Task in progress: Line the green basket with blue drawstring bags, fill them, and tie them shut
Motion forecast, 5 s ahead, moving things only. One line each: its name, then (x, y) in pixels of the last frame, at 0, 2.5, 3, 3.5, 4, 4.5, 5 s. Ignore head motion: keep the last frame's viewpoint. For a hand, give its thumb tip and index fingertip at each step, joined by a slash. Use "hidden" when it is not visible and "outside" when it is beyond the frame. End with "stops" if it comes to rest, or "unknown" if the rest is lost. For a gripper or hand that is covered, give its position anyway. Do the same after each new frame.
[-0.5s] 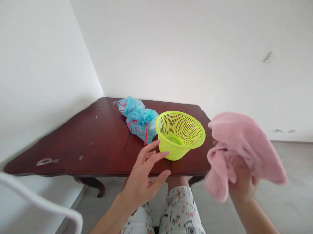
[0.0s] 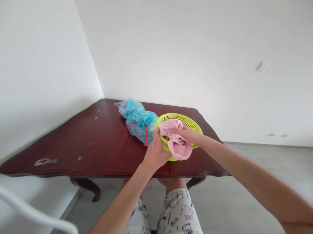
pink towel: (175, 138) (116, 142) (110, 140) stops
blue drawstring bag: (130, 108) (130, 108) (130, 108) (130, 108) (133, 106) (111, 96) (124, 160)
left hand: (176, 148)/(163, 130) (116, 153)/(109, 147) (113, 133)/(113, 128) (140, 128)/(149, 125) (133, 111)/(129, 104) (109, 78)/(106, 80) (107, 117)/(118, 127)
right hand: (167, 131)/(168, 131) (112, 170)/(113, 144) (149, 216)/(143, 205) unknown

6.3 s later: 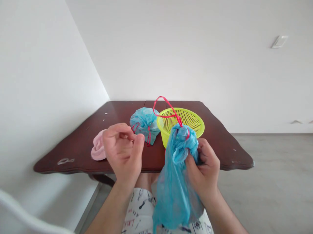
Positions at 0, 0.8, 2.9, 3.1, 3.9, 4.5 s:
blue drawstring bag: (179, 179) (168, 159) (165, 173) (172, 177) (175, 192) (182, 180)
right hand: (183, 148)/(183, 151) (168, 148)/(174, 148) (181, 150)/(178, 151) (183, 149)/(180, 150) (177, 157)/(180, 154) (207, 149)/(206, 155)

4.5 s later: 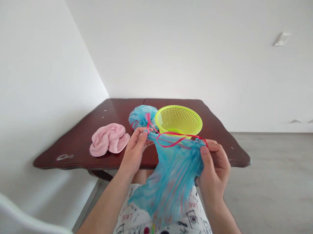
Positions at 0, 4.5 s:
blue drawstring bag: (174, 174) (218, 142)
left hand: (148, 131)/(147, 135) (164, 106)/(157, 93)
right hand: (203, 146)/(202, 152) (199, 105)/(203, 107)

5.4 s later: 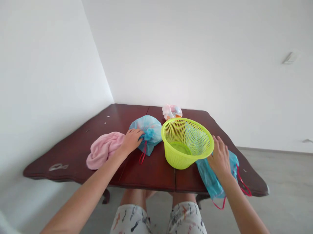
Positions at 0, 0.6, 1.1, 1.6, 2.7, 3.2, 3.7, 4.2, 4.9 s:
blue drawstring bag: (215, 169) (231, 185) stops
blue drawstring bag: (146, 132) (139, 148) outside outside outside (170, 233) (162, 233) outside outside
left hand: (143, 138)/(145, 135) (123, 135)/(121, 143) (141, 207)/(154, 214) (156, 226)/(164, 224) outside/(87, 227) (120, 178)/(100, 180) (100, 169)/(102, 177) (161, 200)/(161, 182) (145, 188)/(147, 202)
right hand: (208, 148)/(211, 137) (192, 211)/(185, 201) (160, 216)/(166, 194) (183, 218)/(184, 225) (235, 189)/(229, 189) (226, 184)/(222, 187) (193, 213)/(192, 218) (212, 200)/(203, 201) (233, 191)/(228, 202)

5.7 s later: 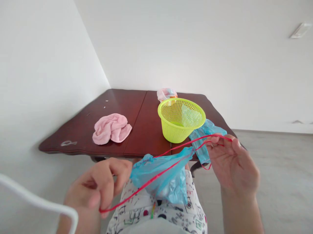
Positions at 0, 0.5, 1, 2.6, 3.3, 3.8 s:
blue drawstring bag: (164, 176) (184, 186) (167, 181) (153, 142) (139, 136) (143, 142)
left hand: (92, 199)/(105, 209) (171, 173)/(172, 165) (177, 138)/(176, 138) (129, 97)/(123, 88) (114, 116)/(109, 105) (145, 131)/(150, 129)
right hand: (234, 138)/(226, 148) (243, 145)/(231, 162) (188, 167)/(185, 158) (195, 160)/(204, 174) (164, 150)/(174, 161) (164, 159)/(165, 161)

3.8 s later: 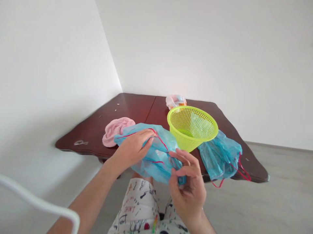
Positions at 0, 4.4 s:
left hand: (154, 139)/(159, 137) (151, 135)/(151, 132)

